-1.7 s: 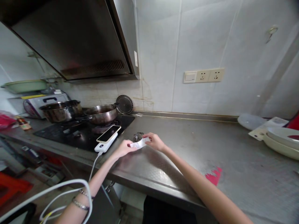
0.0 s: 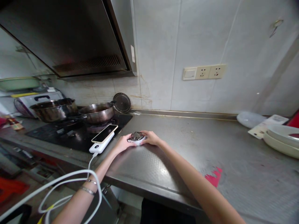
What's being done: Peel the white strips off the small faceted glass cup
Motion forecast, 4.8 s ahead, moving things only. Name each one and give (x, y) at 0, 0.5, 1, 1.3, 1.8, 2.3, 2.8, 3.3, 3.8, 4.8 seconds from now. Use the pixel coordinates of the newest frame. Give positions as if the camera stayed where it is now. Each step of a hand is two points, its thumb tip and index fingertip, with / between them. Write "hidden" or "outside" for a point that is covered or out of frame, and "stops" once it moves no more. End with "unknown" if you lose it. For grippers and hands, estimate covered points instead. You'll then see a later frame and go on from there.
small faceted glass cup: (136, 138) (164, 133) (192, 140) (191, 142) (191, 143) (191, 143) (191, 142) (193, 145) (193, 145) (190, 141)
folded white paper strip: (137, 142) (165, 139) (194, 146) (192, 148) (192, 148) (192, 149) (194, 148) (199, 136) (196, 136) (201, 130)
left hand: (136, 145)/(136, 137) (163, 142)/(163, 131) (192, 149)/(192, 137) (190, 151)/(190, 140) (190, 152)/(189, 141) (191, 152)/(189, 140) (190, 152)/(186, 137) (197, 140)/(193, 132) (198, 137)/(196, 138) (196, 155)/(186, 131)
right hand: (140, 145)/(138, 133) (169, 142)/(166, 128) (199, 150)/(195, 135) (196, 152)/(193, 137) (197, 152)/(193, 137) (197, 152)/(193, 136) (201, 149)/(201, 149) (205, 138)/(205, 140) (203, 138)/(203, 135) (204, 132)/(201, 131)

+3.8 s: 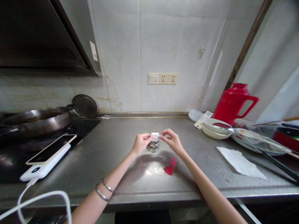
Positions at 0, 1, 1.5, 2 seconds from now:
folded white paper strip: (155, 136) (160, 130) (157, 143) hidden
left hand: (156, 137)/(156, 137) (157, 153)/(150, 132) (157, 151)/(152, 138) (156, 150)/(152, 138)
right hand: (159, 137)/(160, 135) (162, 132)/(160, 131) (160, 145)/(155, 145) unknown

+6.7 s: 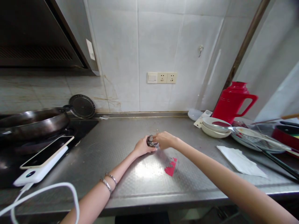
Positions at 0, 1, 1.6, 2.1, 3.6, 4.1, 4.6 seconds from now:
folded white paper strip: (156, 145) (150, 136) (154, 136) (152, 137) (151, 138) (148, 137) (151, 138)
right hand: (158, 147)/(156, 146) (159, 143)/(153, 142) (159, 136)/(160, 138) (156, 136)/(156, 137) (155, 137)/(156, 137) (150, 143)/(148, 140) (155, 142)/(150, 140)

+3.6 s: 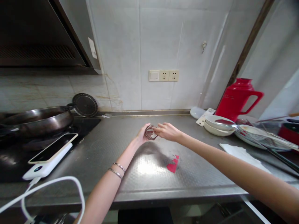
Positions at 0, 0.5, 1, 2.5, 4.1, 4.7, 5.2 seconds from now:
folded white paper strip: (153, 136) (151, 134) (153, 136) (155, 137) (155, 141) (153, 137) (155, 138)
left hand: (150, 124)/(154, 128) (148, 124)/(152, 127) (147, 124)/(154, 125) (148, 122)/(156, 127) (156, 126)/(158, 134) (149, 123)/(154, 126) (152, 125)/(158, 130)
right hand: (158, 134)/(158, 135) (153, 141)/(150, 138) (157, 139)/(152, 138) (161, 138)/(157, 139) (160, 140)/(161, 142) (153, 141)/(151, 138) (160, 142)/(157, 143)

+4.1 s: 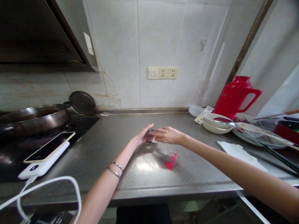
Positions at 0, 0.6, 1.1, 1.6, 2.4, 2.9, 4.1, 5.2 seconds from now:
small faceted glass cup: (150, 135) (151, 129) (150, 135) (151, 135) (150, 130) (148, 134) (150, 132) (149, 128)
folded white paper strip: (153, 139) (151, 135) (153, 137) (151, 136) (148, 135) hidden (149, 137) (149, 136)
left hand: (154, 125)/(156, 133) (146, 121)/(152, 124) (150, 123)/(156, 128) (154, 126)/(154, 129) (147, 122)/(150, 123) (148, 122)/(153, 128) (144, 122)/(154, 127) (144, 121)/(149, 122)
right hand: (158, 138)/(159, 140) (151, 139)/(149, 137) (158, 140)/(155, 142) (160, 137)/(156, 140) (150, 140)/(148, 136) (155, 138)/(151, 139) (156, 140)/(150, 138) (149, 141)/(145, 133)

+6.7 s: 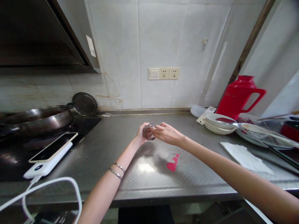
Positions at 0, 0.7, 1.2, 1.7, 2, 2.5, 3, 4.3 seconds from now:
folded white paper strip: hidden (151, 137) (153, 137) (149, 131) (149, 138) (148, 133) (148, 130) (146, 131)
left hand: (149, 124)/(151, 127) (150, 125)/(156, 127) (152, 125)/(158, 128) (146, 122)/(152, 123) (145, 119)/(155, 125) (148, 121)/(152, 123) (146, 122)/(150, 123) (145, 121)/(149, 125)
right hand: (156, 136)/(155, 136) (160, 139)/(156, 138) (156, 142)/(154, 145) (151, 138)/(150, 138) (156, 138)/(156, 140) (157, 138)/(153, 138) (148, 137)/(146, 136) (148, 139)/(147, 140)

